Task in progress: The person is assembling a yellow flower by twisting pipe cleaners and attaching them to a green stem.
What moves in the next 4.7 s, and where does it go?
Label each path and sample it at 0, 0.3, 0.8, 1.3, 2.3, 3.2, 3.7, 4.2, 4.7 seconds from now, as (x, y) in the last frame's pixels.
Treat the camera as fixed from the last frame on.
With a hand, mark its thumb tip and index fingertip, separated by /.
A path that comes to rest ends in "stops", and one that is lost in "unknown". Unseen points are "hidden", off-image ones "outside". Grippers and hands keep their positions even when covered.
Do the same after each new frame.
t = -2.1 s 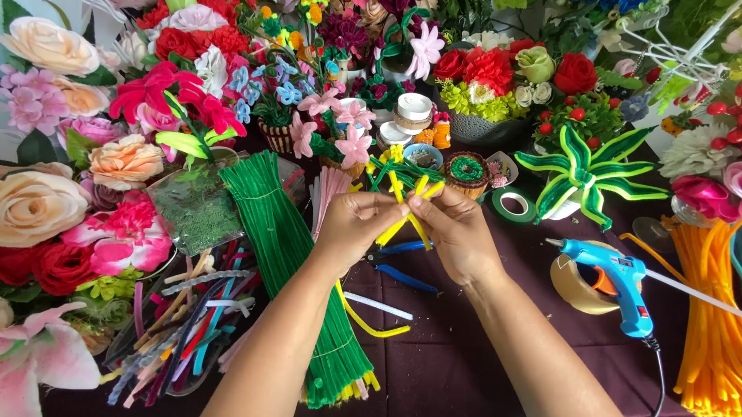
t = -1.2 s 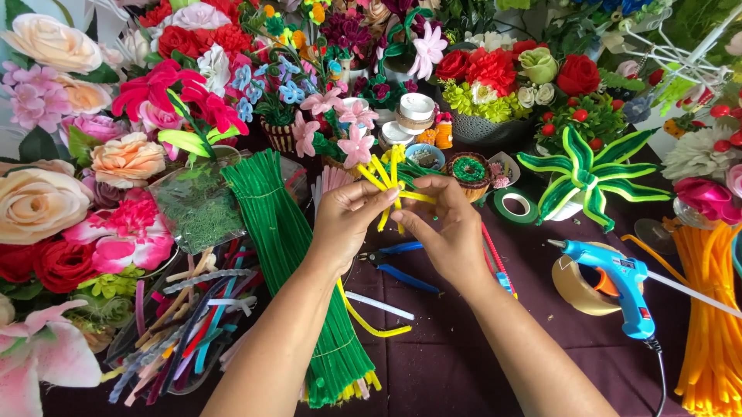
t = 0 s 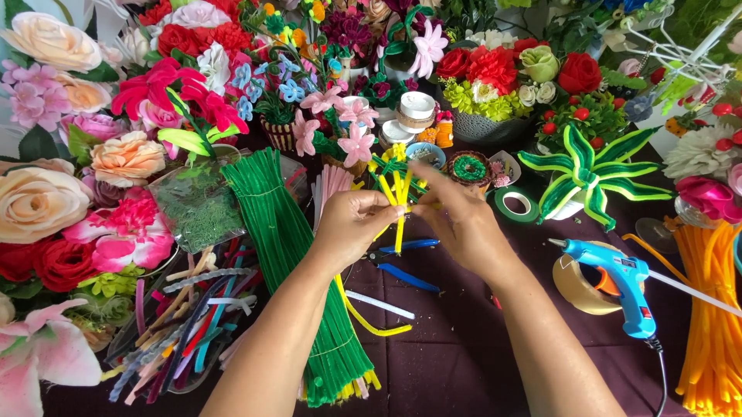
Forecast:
yellow pipe cleaner flower with green stem: (401, 208) (401, 208) (401, 203) (387, 186) (406, 202) (400, 192) (388, 183) (379, 179) (387, 183)
left hand: (401, 210)/(405, 210) (400, 211)/(406, 212) (399, 204)/(404, 206) (389, 185)/(392, 183) (402, 199)/(400, 192) (402, 194)/(400, 187) (386, 183)/(383, 177) (377, 177)/(377, 169) (387, 183)/(386, 175)
right hand: (412, 207)/(413, 168) (416, 206)/(423, 204) (416, 199)/(434, 207) (392, 214)/(399, 212) (402, 206)/(406, 206) (412, 197)/(429, 179) (383, 219)/(388, 220) (410, 199)/(414, 198) (398, 203)/(402, 205)

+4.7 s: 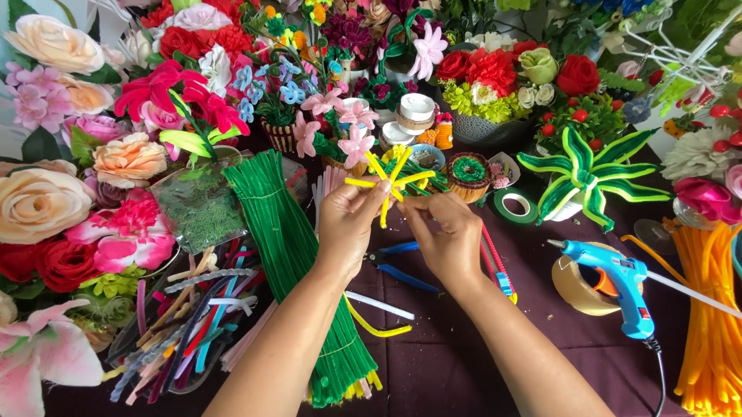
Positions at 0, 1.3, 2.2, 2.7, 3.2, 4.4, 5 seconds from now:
yellow pipe cleaner flower with green stem: (388, 185) (409, 199) (414, 202) (408, 197) (405, 198) (409, 202) (408, 204)
left hand: (388, 185)/(387, 177) (403, 200)/(409, 192) (413, 207)/(415, 195) (406, 198)/(411, 189) (404, 199)/(408, 189) (412, 205)/(414, 196) (408, 209)/(413, 205)
right hand: (400, 205)/(403, 206) (422, 203)/(423, 204) (423, 193)/(422, 196) (417, 201)/(420, 191) (415, 203)/(415, 197) (417, 205)/(417, 202) (412, 201)/(418, 211)

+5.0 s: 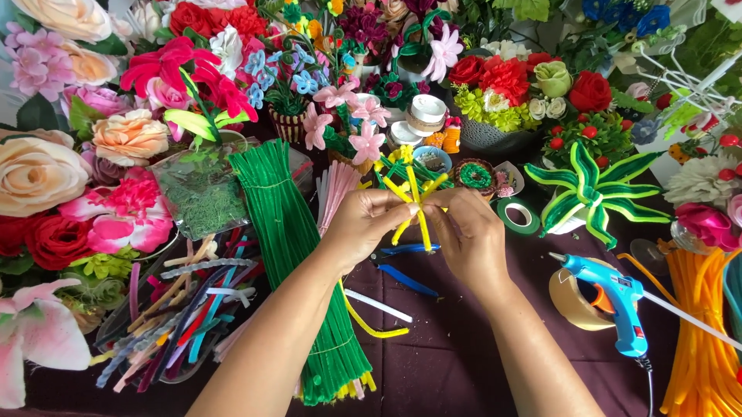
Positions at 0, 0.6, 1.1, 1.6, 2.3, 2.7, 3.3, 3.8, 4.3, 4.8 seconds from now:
yellow pipe cleaner flower with green stem: (417, 205) (418, 205) (422, 213) (418, 209) (421, 212) (414, 204) (421, 210) (416, 208) (417, 222) (417, 218)
left hand: (416, 210)/(421, 207) (421, 209)/(422, 203) (425, 220)/(427, 217) (423, 212)/(421, 213) (425, 217)/(423, 219) (417, 205)/(419, 203) (422, 215)/(421, 217) (415, 211)/(418, 210) (413, 222)/(417, 224) (412, 219)/(417, 219)
right hand: (422, 202)/(428, 214) (425, 201)/(442, 219) (431, 199)/(431, 206) (423, 209)/(420, 206) (425, 214)/(424, 210) (433, 209)/(434, 195) (430, 210)/(434, 218) (435, 208)/(431, 196) (439, 236)/(428, 234) (433, 225)/(425, 223)

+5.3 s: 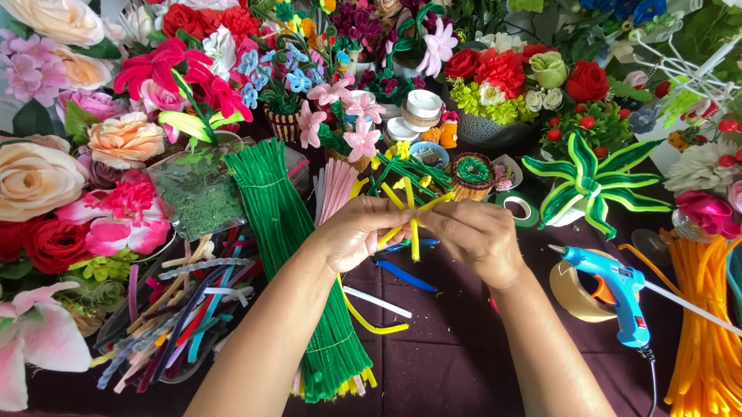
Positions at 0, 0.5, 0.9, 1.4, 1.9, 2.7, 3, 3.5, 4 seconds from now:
yellow pipe cleaner flower with green stem: (413, 212) (418, 201) (419, 199) (416, 202) (405, 195) (405, 193) (395, 185) (405, 193) (412, 198)
left hand: (408, 214)/(413, 216) (422, 206)/(419, 205) (417, 200)/(416, 199) (419, 208)/(418, 202) (408, 197)/(408, 187) (411, 198)/(412, 189) (401, 187)/(402, 180) (412, 195)/(413, 188) (412, 200)/(414, 192)
right hand: (424, 219)/(418, 219) (425, 202)/(425, 210) (429, 192)/(427, 206) (437, 186)/(429, 192) (417, 202)/(419, 203) (433, 193)/(432, 181) (430, 212)/(415, 198) (415, 223)/(408, 209) (414, 209)/(423, 203)

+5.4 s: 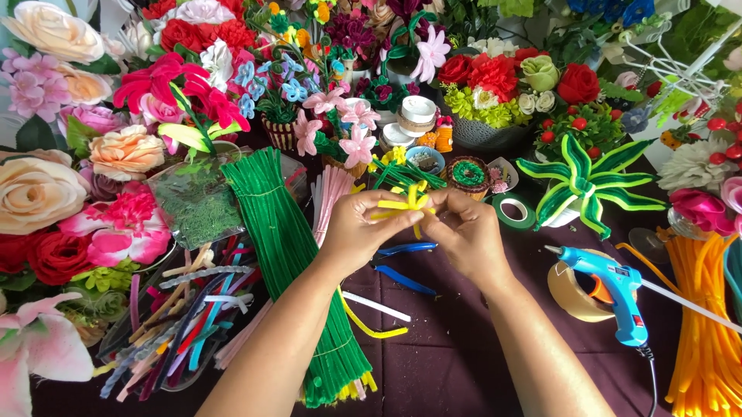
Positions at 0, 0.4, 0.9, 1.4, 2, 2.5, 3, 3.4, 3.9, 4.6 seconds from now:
left hand: (418, 217)/(415, 203) (414, 211)/(412, 209) (413, 208)/(412, 204) (406, 204)/(404, 200) (406, 220)/(409, 221) (413, 212)/(410, 211) (411, 208)/(410, 211) (410, 206)/(409, 210) stops
right hand: (412, 215)/(416, 209) (414, 221)/(420, 215) (420, 206)/(420, 206) (419, 204)/(418, 197) (422, 227)/(420, 230) (420, 211)/(425, 215) (418, 199)/(419, 213) (429, 200)/(426, 217) (431, 197)/(427, 202) (416, 203)/(418, 203)

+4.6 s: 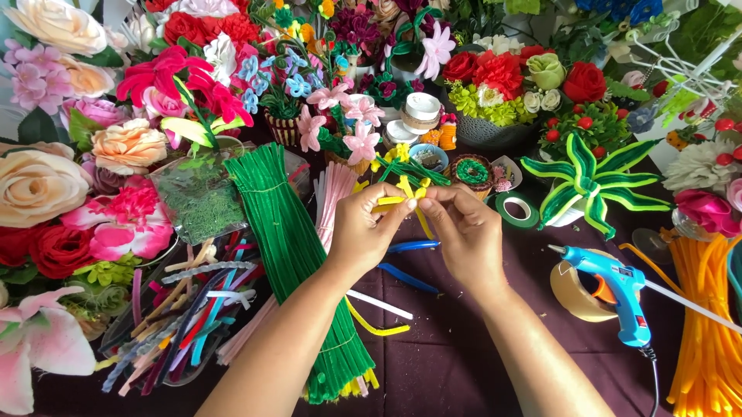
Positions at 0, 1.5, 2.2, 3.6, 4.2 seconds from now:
right hand: (421, 202)/(422, 202) (441, 193)/(429, 185) (430, 221)/(414, 213) (420, 210)/(425, 205) (420, 205)/(420, 196)

